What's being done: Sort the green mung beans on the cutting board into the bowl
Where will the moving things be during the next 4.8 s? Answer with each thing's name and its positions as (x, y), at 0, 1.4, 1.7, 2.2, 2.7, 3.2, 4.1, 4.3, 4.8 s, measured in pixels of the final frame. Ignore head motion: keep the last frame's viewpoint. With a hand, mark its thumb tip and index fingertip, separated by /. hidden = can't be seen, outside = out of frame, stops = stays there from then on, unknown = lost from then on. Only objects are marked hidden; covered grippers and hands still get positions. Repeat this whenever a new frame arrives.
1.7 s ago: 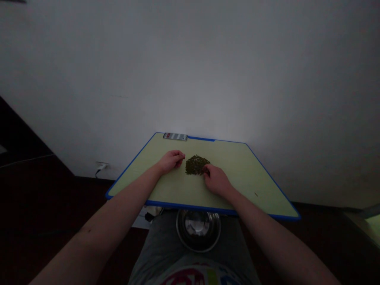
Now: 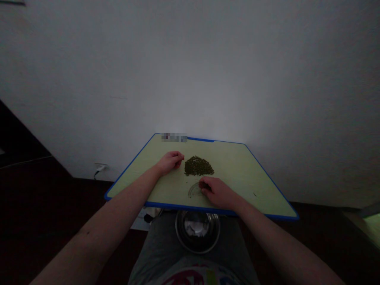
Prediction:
clear plastic protractor: (196, 189) (199, 199) (206, 187) (188, 176) (188, 188) (196, 195) (201, 199) (202, 198) (200, 174)
right hand: (205, 191)/(202, 189) (209, 199)/(206, 198) (214, 189)/(210, 187) (196, 178)/(192, 176) (196, 188)/(192, 187) (206, 195)/(201, 194) (211, 199)/(207, 197) (211, 199)/(208, 197) (207, 179)/(204, 176)

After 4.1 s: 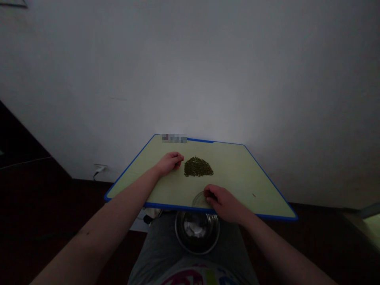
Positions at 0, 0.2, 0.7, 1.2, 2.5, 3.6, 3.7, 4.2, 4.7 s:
clear plastic protractor: (201, 200) (201, 199) (200, 175) (193, 173) (193, 194) (202, 194) (207, 190) (219, 173) (218, 172)
right hand: (210, 200)/(207, 198) (211, 200)/(207, 198) (206, 180)/(203, 177) (200, 176)/(197, 174) (203, 195)/(199, 193) (210, 196)/(207, 195) (216, 192)/(213, 190) (225, 176)/(223, 174) (223, 176)/(221, 174)

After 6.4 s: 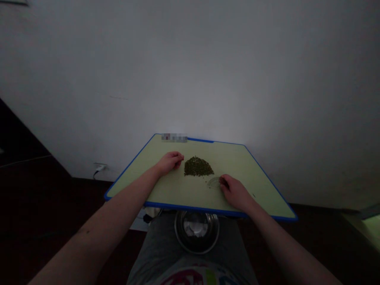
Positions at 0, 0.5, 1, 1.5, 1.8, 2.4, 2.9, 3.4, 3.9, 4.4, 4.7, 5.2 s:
clear plastic protractor: (215, 183) (212, 193) (211, 199) (210, 201) (210, 200) (210, 178) (206, 190) (202, 191) (203, 198) (205, 199) (211, 191) (208, 173)
right hand: (223, 186)/(220, 184) (221, 196)/(218, 195) (219, 202)/(216, 201) (219, 203)/(215, 201) (219, 203)/(215, 200) (217, 180)/(214, 177) (215, 193)/(211, 191) (211, 193)/(207, 189) (213, 201)/(209, 198) (214, 203)/(210, 201) (220, 193)/(216, 190) (215, 177)/(212, 174)

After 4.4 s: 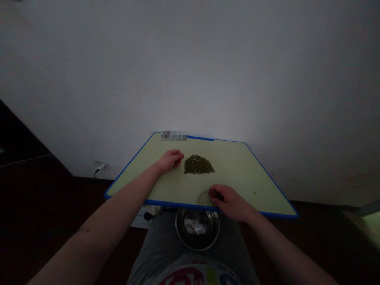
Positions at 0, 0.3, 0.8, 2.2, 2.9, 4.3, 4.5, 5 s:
clear plastic protractor: (205, 197) (211, 189) (208, 171) (210, 197) (212, 199) (193, 170) (193, 169) (188, 167)
right hand: (215, 201)/(211, 199) (221, 191)/(217, 189) (215, 175)/(213, 172) (220, 199)/(215, 196) (221, 202)/(216, 199) (199, 175)/(196, 171) (198, 174)/(196, 170) (195, 172)/(192, 169)

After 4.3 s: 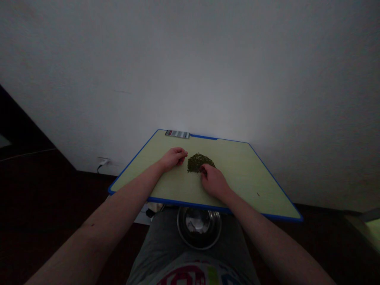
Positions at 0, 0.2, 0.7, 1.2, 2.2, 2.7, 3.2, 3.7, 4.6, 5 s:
clear plastic protractor: (198, 169) (197, 168) (193, 166) (190, 169) (195, 174) (191, 184) (196, 194) (199, 195) (196, 174) (189, 176)
right hand: (203, 173)/(200, 170) (202, 173)/(200, 169) (199, 171)/(196, 168) (199, 172)/(195, 169) (203, 178)/(198, 175) (201, 186)/(197, 184) (206, 196)/(202, 195) (209, 197)/(205, 196) (204, 178)/(200, 175) (198, 178)/(193, 177)

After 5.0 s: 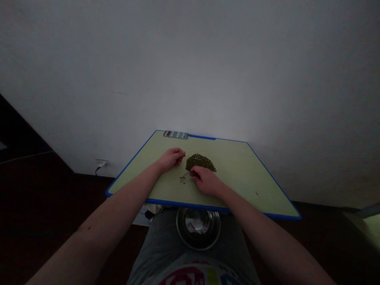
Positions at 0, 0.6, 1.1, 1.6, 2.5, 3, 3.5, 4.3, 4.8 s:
clear plastic protractor: (187, 177) (195, 192) (198, 197) (200, 195) (183, 173) (185, 183) (194, 182) (188, 193) (190, 196)
right hand: (196, 178)/(191, 177) (205, 194)/(201, 193) (207, 197)/(203, 196) (208, 195)/(205, 195) (191, 175)/(186, 173) (193, 181)/(189, 182) (203, 184)/(199, 183) (198, 194)/(192, 193) (200, 194)/(194, 193)

